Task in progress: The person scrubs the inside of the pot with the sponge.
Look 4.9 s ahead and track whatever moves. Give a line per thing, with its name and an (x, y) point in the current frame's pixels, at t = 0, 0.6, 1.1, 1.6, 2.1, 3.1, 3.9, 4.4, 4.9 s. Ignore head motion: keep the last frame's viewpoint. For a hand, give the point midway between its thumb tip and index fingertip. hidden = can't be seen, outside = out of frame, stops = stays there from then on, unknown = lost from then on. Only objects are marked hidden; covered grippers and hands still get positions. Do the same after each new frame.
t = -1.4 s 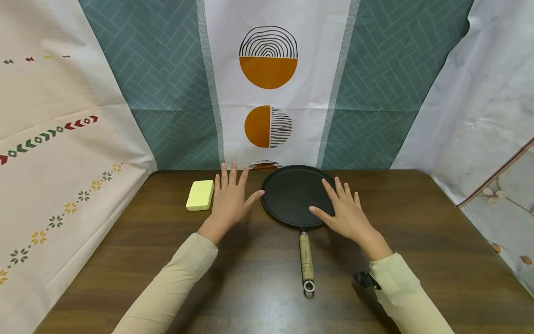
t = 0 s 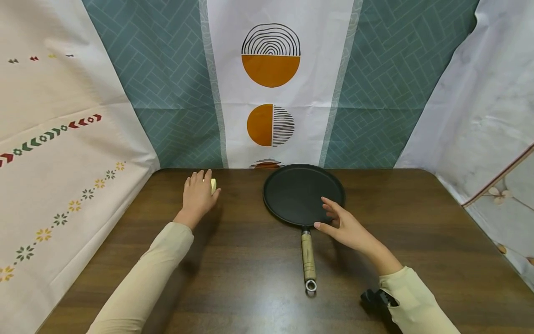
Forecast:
yellow sponge: (207, 191) (205, 191) (205, 191) (207, 190) (215, 185) (254, 179) (289, 181) (296, 190) (296, 193)
left hand: (212, 180) (206, 184) (207, 189) (209, 191) (217, 185) (256, 181) (292, 185) (300, 193) (300, 198)
right hand: (316, 211) (316, 225) (310, 234) (306, 240) stops

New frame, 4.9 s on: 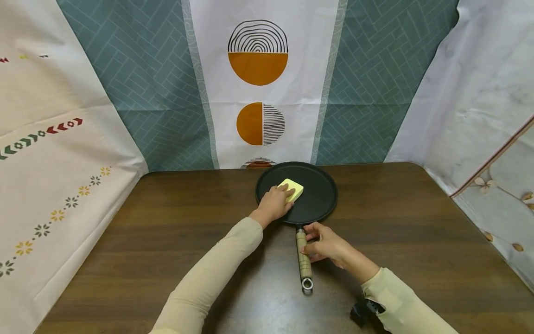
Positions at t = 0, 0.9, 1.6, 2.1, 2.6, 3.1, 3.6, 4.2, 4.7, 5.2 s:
yellow sponge: (288, 192) (299, 203) (305, 206) (308, 206) (311, 207) (314, 207) (318, 205) (320, 200) (321, 197) (323, 194)
left hand: (293, 196) (300, 209) (303, 213) (306, 213) (309, 214) (312, 214) (317, 212) (321, 207) (322, 204) (324, 201)

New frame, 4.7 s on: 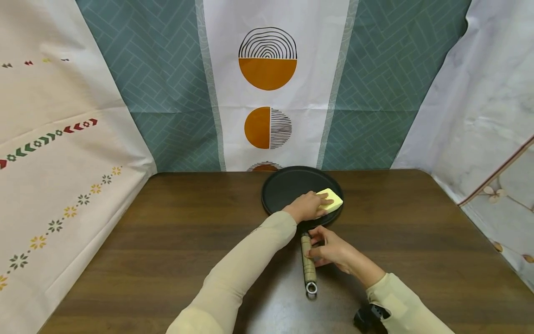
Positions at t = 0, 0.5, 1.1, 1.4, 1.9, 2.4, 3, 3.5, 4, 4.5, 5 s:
yellow sponge: (327, 201) (328, 199) (328, 195) (327, 193) (326, 190) (324, 187) (320, 184) (312, 180) (301, 177) (295, 177) (291, 177)
left hand: (328, 208) (329, 205) (330, 201) (330, 197) (329, 195) (327, 190) (325, 187) (316, 183) (305, 180) (299, 179) (296, 178)

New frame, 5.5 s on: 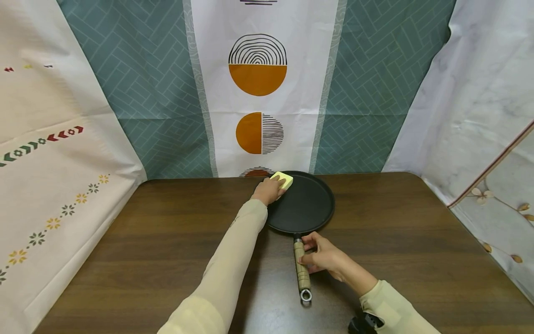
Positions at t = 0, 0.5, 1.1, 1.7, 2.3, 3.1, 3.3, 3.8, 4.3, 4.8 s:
yellow sponge: (279, 183) (276, 185) (276, 187) (276, 190) (276, 194) (283, 198) (290, 200) (306, 202) (315, 208) (314, 212)
left hand: (283, 184) (279, 186) (279, 190) (278, 194) (279, 198) (288, 203) (294, 205) (310, 209) (316, 215) (314, 219)

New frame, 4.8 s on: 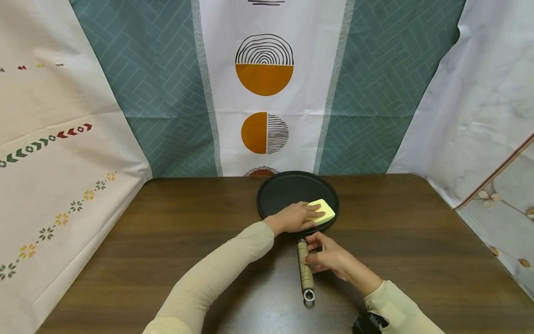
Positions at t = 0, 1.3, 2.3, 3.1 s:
yellow sponge: (319, 212) (296, 210) (274, 186) (239, 184)
left hand: (318, 220) (294, 216) (277, 190) (244, 186)

